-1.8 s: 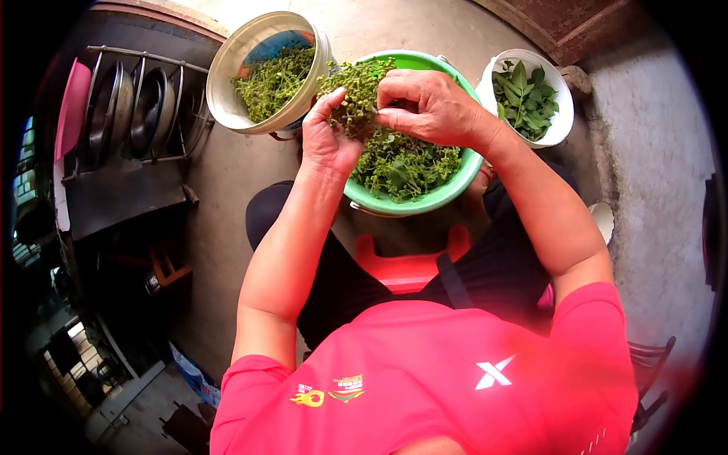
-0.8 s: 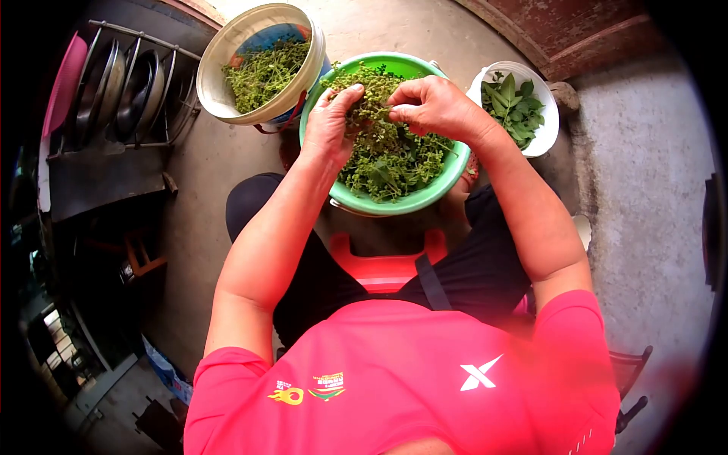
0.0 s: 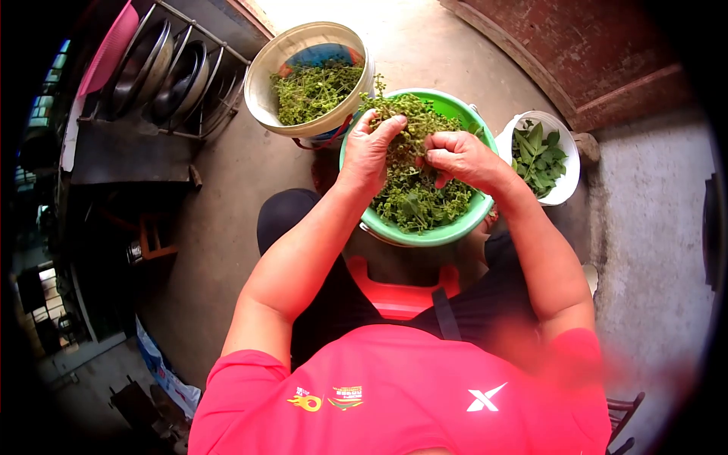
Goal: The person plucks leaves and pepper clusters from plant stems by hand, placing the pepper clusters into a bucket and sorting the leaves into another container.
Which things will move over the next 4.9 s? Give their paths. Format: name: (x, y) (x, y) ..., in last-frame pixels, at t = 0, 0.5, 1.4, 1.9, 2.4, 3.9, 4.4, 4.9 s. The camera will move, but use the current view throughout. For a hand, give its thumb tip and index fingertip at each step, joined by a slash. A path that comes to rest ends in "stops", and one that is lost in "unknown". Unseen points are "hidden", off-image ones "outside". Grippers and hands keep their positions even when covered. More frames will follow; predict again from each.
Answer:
green pepper cluster sprig: (403, 123) (293, 56) hidden hidden hidden hidden hidden hidden
green pepper cluster sprig: hidden hidden hidden (463, 164) (445, 162) (393, 140) (390, 134) (381, 125)
handful of green leaves: hidden (421, 167) (499, 107) (503, 106) (492, 110) (474, 105) (444, 117) (456, 120)
left hand: (400, 119)/(393, 108) (308, 59)/(294, 54) (455, 143)/(454, 126) (443, 167)/(448, 146) (412, 156)/(422, 145) (369, 128)/(377, 124) (369, 120)/(379, 117) (358, 115)/(370, 112)
right hand: (425, 155)/(418, 160) (429, 167)/(423, 167) (506, 102)/(493, 99) (508, 102)/(497, 98) (499, 103)/(486, 100) (470, 99)/(468, 106) (427, 122)/(425, 119) (452, 118)/(443, 115)

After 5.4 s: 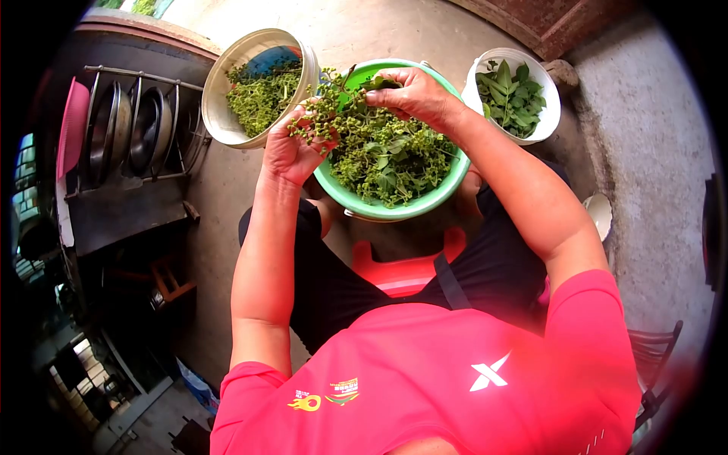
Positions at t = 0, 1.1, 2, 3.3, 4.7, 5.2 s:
green pepper cluster sprig: (326, 109) (265, 83) hidden hidden hidden hidden
green pepper cluster sprig: hidden hidden (390, 126) (391, 130) (380, 139) (382, 137)
handful of green leaves: (384, 84) (423, 56) (441, 60) (431, 78) (398, 77) (402, 75)
left hand: (302, 107)/(315, 97) (288, 90)/(289, 88) (371, 129)/(367, 117) (374, 122)/(370, 104) (383, 130)/(375, 122) (385, 126)/(384, 124)
right hand: (367, 98)/(363, 92) (409, 48)/(410, 55) (419, 50)/(416, 58) (404, 75)/(399, 78) (386, 71)/(382, 80) (392, 64)/(388, 73)

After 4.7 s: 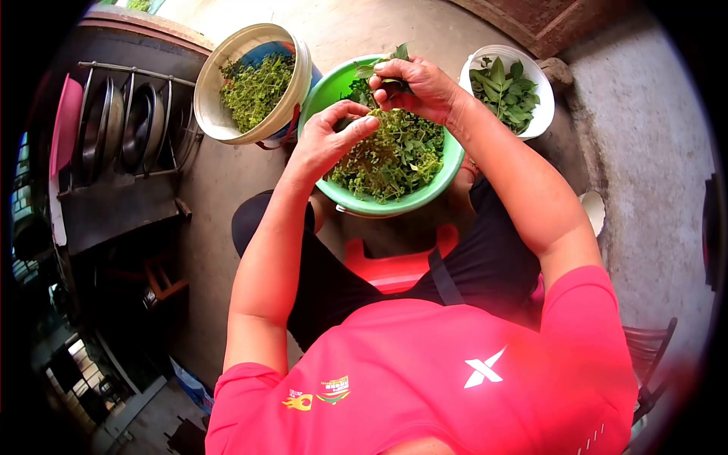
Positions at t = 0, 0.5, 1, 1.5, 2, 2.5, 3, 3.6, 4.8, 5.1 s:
green pepper cluster sprig: (373, 134) (375, 132) (371, 136) (366, 135) (365, 135) (381, 146) (369, 121) (354, 106) (331, 106) (247, 72)
handful of green leaves: (392, 71) (396, 69) (384, 93) (383, 106) (371, 102) (421, 47) (488, 65) (494, 82) hidden hidden
small handful of green leaves: hidden hidden hidden hidden hidden hidden hidden hidden (396, 106) (409, 77)
left hand: (376, 124)/(368, 117) (378, 121)/(377, 118) (375, 128)/(380, 125) (367, 122)/(374, 123) (365, 114)/(367, 112) (376, 118)/(381, 120) (335, 102)/(344, 102) (329, 95)/(342, 95) (306, 79)/(313, 91) (220, 65)/(219, 64)
right hand: (380, 66)/(375, 75) (386, 59)/(382, 68) (381, 98)/(374, 92) (382, 115)/(379, 102) (363, 113)/(373, 102) (422, 52)/(426, 50) (474, 68)/(483, 49) (375, 102)/(367, 70) (376, 92)/(365, 97) (395, 68)/(385, 71)

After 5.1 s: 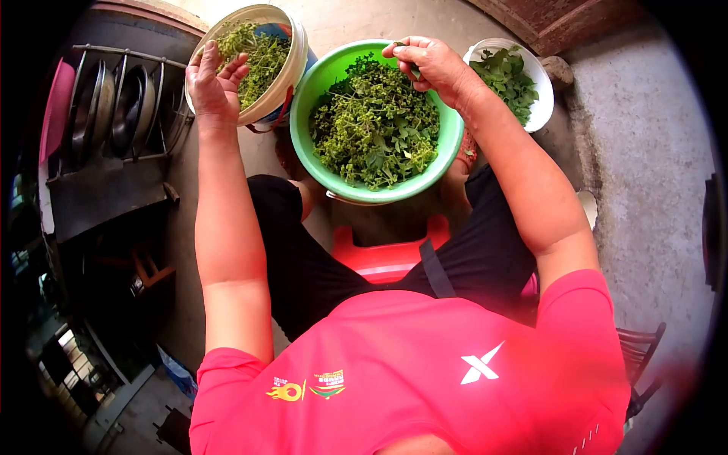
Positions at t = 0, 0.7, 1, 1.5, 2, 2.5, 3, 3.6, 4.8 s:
green pepper cluster sprig: hidden (366, 112) (352, 106) (350, 113) (325, 91) (320, 76) (240, 61) hidden hidden
small handful of green leaves: (409, 63) (415, 60) (403, 72) (392, 83) (418, 47) (421, 57) (480, 29) (502, 58) hidden
left hand: (214, 43)/(213, 43) (354, 128)/(348, 95) (342, 127)/(340, 88) (337, 138)/(347, 94) (329, 105)/(313, 67) (327, 99)/(305, 65) (244, 68)/(204, 62) (333, 108)/(331, 91) (375, 119)/(380, 106)
right hand: (396, 52)/(385, 56) (401, 48)/(391, 52) (390, 59)/(383, 66) (373, 76)/(376, 80) (419, 31)/(418, 25) (414, 43)/(412, 36) (468, 26)/(467, 16) (503, 55)/(509, 53) (433, 62)/(428, 54)

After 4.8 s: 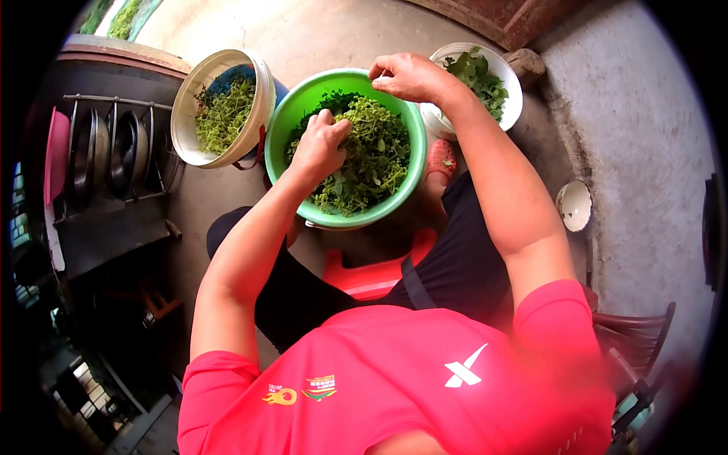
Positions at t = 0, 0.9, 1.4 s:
green pepper cluster sprig: (364, 123) (345, 142) (338, 121)
left hand: (337, 148)/(339, 135) (333, 158)/(314, 142) (321, 140)/(300, 115)
right hand: (378, 84)/(375, 77) (369, 124)/(363, 116) (364, 89)/(358, 83)

